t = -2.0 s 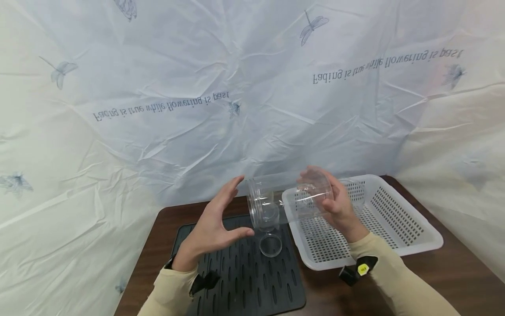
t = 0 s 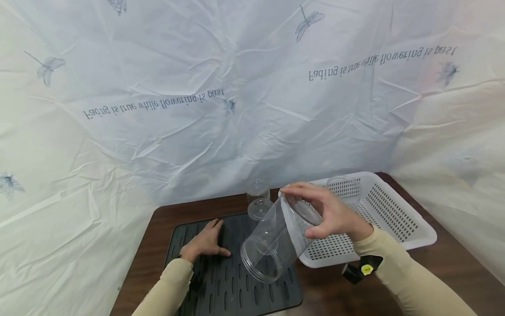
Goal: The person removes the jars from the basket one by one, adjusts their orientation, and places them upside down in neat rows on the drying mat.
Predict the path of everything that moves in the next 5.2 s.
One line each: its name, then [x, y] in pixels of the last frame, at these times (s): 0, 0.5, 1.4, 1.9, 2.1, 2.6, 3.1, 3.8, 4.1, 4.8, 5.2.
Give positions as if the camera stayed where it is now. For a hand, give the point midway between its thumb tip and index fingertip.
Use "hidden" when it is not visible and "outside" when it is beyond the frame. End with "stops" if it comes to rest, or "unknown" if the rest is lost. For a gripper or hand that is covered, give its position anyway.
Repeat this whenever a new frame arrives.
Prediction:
large clear plastic jar: [279, 236] [279, 241] [273, 251] [271, 254] [271, 257] [268, 264] [269, 267] [269, 270] stops
right hand: [293, 213] [285, 223] [272, 239] [266, 249] [265, 253] [261, 258] [260, 262] stops

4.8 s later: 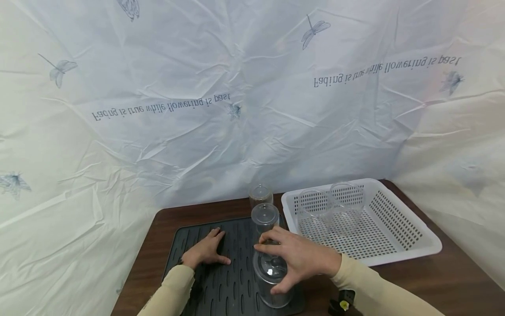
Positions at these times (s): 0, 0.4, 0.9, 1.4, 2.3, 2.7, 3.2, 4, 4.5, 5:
right hand: [263, 272] [263, 271] [264, 270] [266, 271] [287, 232] [305, 209] [323, 190] [339, 180] [343, 181] [351, 185]

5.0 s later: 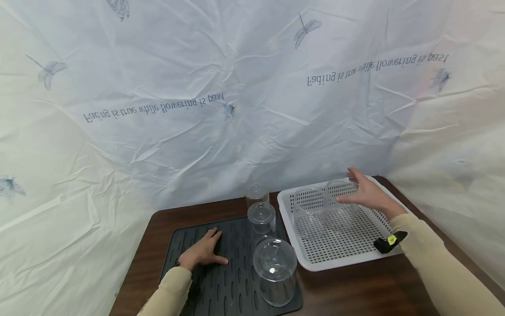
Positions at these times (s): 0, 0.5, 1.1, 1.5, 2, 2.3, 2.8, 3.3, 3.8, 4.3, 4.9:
large clear plastic jar: [339, 205] [339, 205] [340, 205] [340, 204] [342, 203] [345, 201] [347, 197] [348, 192] [345, 187] [335, 182] [323, 181]
right hand: [346, 182] [350, 190] [350, 195] [349, 196] [350, 196] [354, 191] [355, 183] [353, 178] [344, 177] [331, 177] [318, 177]

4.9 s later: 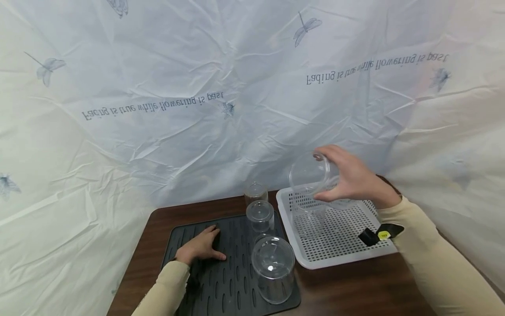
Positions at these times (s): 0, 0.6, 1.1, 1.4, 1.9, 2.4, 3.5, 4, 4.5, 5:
large clear plastic jar: [320, 180] [307, 182] [296, 184] [289, 186] [284, 188] stops
left hand: [224, 245] [222, 219] [227, 202] [233, 194] [247, 188] [257, 185] [266, 188] [264, 189] [260, 188] [258, 188]
right hand: [316, 176] [301, 181] [288, 185] [283, 188] [276, 191] [271, 193] [267, 194] [272, 192] [294, 176] [303, 170]

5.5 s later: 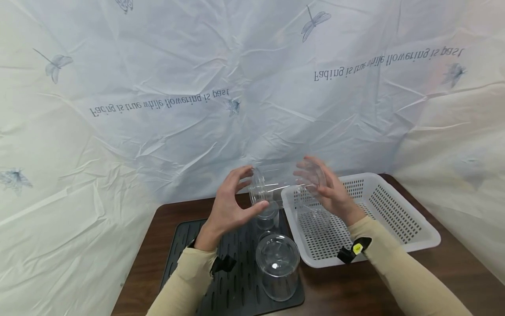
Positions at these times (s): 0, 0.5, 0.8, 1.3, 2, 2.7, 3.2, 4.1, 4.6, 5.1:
large clear plastic jar: [287, 186] [289, 185] [290, 186] [286, 183] [280, 177] [261, 180] [251, 182] [239, 192] [234, 199] [231, 207]
left hand: [263, 185] [264, 184] [265, 186] [258, 188] [232, 211] [226, 235] [226, 240] stops
right hand: [312, 171] [314, 174] [314, 175] [311, 171] [305, 164] [280, 165] [265, 166] [244, 174] [235, 185] [229, 194]

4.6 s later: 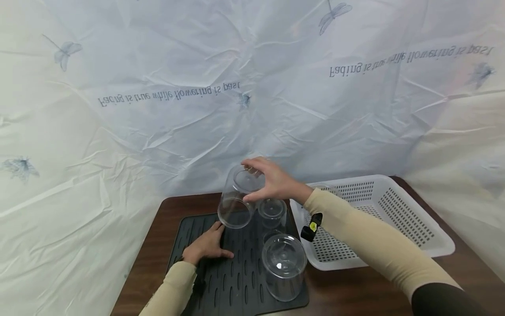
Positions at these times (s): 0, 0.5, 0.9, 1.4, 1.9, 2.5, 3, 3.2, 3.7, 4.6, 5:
large clear plastic jar: [241, 196] [238, 204] [237, 210] [240, 213] [239, 212] [241, 216] [241, 218] [241, 219] stops
right hand: [242, 181] [236, 190] [233, 197] [235, 200] [234, 202] [234, 206] [234, 209] stops

